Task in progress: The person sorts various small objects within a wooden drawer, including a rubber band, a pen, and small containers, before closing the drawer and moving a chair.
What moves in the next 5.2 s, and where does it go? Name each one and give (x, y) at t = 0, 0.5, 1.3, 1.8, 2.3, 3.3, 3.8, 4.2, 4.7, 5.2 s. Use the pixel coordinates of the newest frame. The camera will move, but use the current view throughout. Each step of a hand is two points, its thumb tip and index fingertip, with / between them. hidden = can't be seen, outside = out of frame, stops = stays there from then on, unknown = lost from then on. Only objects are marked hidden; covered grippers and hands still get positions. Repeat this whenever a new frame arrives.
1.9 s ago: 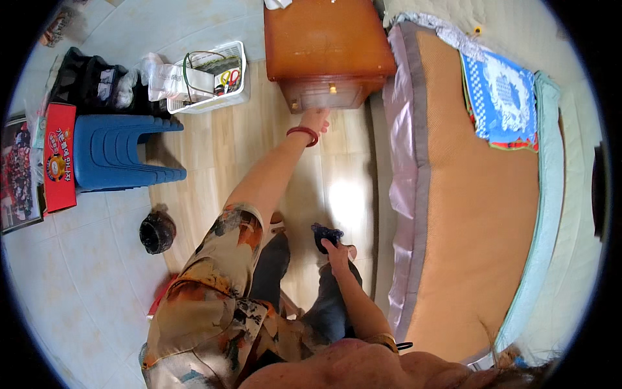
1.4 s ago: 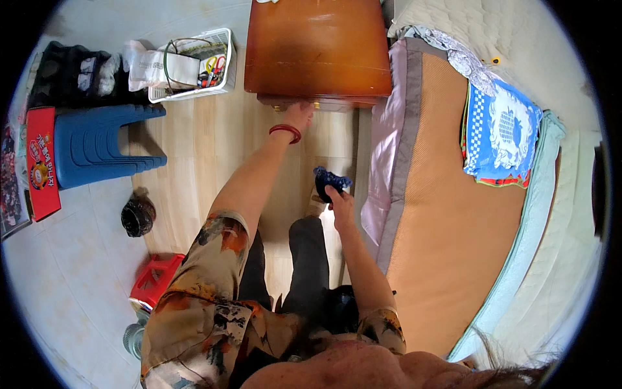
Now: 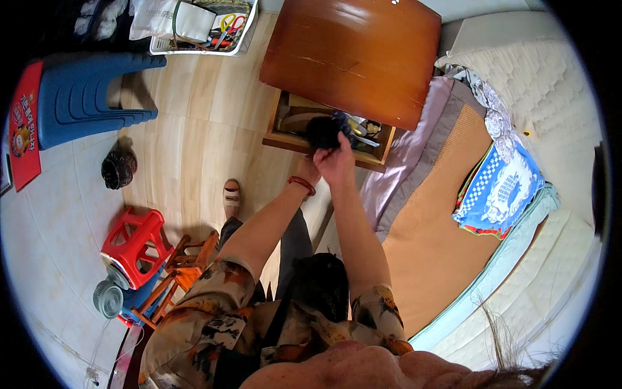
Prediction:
dark blue fabric pouch: (328, 130) (350, 121) hidden hidden hidden hidden hidden hidden hidden hidden
brown wooden drawer: (328, 136) (330, 132) hidden hidden hidden hidden (347, 110) (347, 110) hidden hidden
pale rubber band: hidden hidden (299, 56) (297, 46) (297, 50) (286, 40) hidden hidden hidden hidden
red and yellow scissors: (228, 26) (228, 26) (228, 26) (228, 26) (234, 33) (200, 47) (260, 153) (331, 221) (348, 297) (336, 316)
left hand: (322, 160)/(322, 156) (325, 157)/(325, 152) (317, 126)/(316, 123) (232, 43)/(231, 46) (232, 43)/(226, 46) (186, 76)/(189, 74) (225, 146)/(229, 145) (320, 201)/(320, 201) (347, 282)/(347, 282) (337, 305)/(337, 304)
right hand: (344, 132)/(336, 138) (377, 156)/(373, 158) (288, 65)/(295, 66) (289, 51)/(293, 54) (287, 56)/(291, 58) (277, 57)/(280, 59) (294, 151)/(287, 156) (296, 253)/(287, 254) (277, 286)/(273, 283) (252, 287)/(249, 284)

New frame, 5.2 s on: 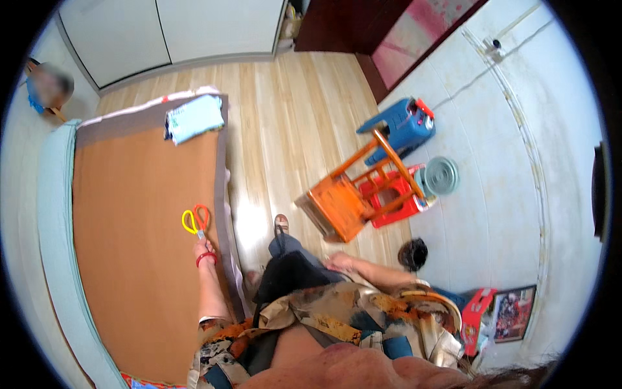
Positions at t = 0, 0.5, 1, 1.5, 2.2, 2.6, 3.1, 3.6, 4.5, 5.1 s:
red and yellow scissors: (198, 226) (183, 216) (181, 212) hidden hidden hidden hidden hidden hidden hidden
white sliding wardrobe door: (222, 27) (222, 27) (222, 27) (222, 27) (222, 27) outside outside outside outside outside
grey drawer: hidden hidden hidden hidden hidden hidden hidden outside (248, 26) (251, 27)
left hand: (204, 236)/(205, 239) (205, 225)/(206, 228) (216, 196)/(215, 197) (200, 101)/(200, 103) (207, 95)/(206, 99) (195, 65)/(194, 69) (231, 17)/(230, 20) outside outside outside
right hand: (322, 263)/(328, 268) (330, 200)/(333, 205) (297, 154)/(302, 157) (292, 75)/(292, 76) outside outside outside outside (264, 21)/(262, 20) (267, 25)/(263, 23)

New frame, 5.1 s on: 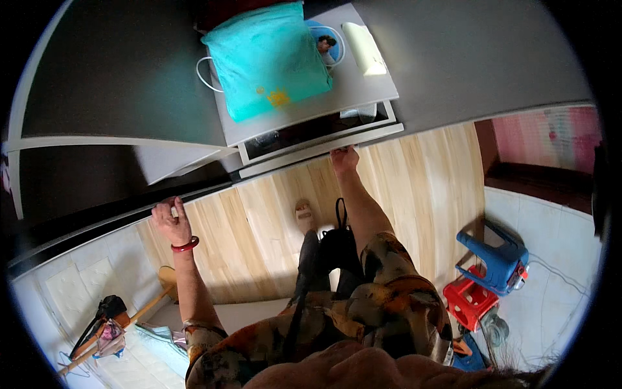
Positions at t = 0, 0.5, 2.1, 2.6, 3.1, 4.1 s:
white sliding wardrobe door: (107, 243) (93, 246) stops
grey drawer: (319, 136) (323, 170) (329, 176) (328, 168) (313, 131) (446, 169)
dark red yarn ball: hidden (343, 166) (365, 236) (369, 203) (347, 131) (391, 244)
left hand: (175, 201)/(174, 203) (258, 201)/(258, 197) (350, 238)/(354, 240) (171, 229)/(173, 228) (138, 223)/(139, 222) (243, 209)/(244, 206)
right hand: (351, 142)/(343, 136) (365, 193)/(357, 190) (358, 244)/(362, 233) (372, 201)/(366, 193) (358, 130)/(340, 127) (396, 240)/(385, 237)

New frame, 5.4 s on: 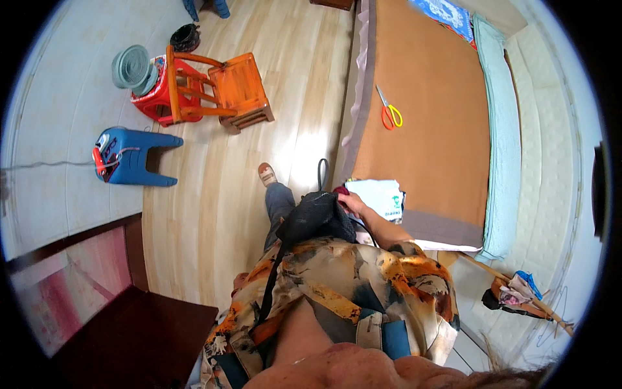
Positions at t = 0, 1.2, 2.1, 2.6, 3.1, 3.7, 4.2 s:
dark red yarn ball: (341, 194) (379, 109) (358, 57) (327, 53) (298, 50) (279, 84) hidden
orange wooden chair: (228, 89) (227, 91) (230, 139) (268, 179) (269, 182) (269, 182) hidden
left hand: (248, 273)/(249, 274) (188, 125)/(177, 128) (229, 177)/(221, 185) (317, 177)/(311, 181) (245, 161)/(243, 164) (233, 36)/(243, 43) (210, 97)/(211, 103)
right hand: (335, 195)/(336, 200) (374, 111)/(377, 115) (355, 60)/(358, 62) (346, 59)/(347, 59) (294, 54)/(300, 56) (277, 87)/(275, 87) (252, 88)/(249, 94)

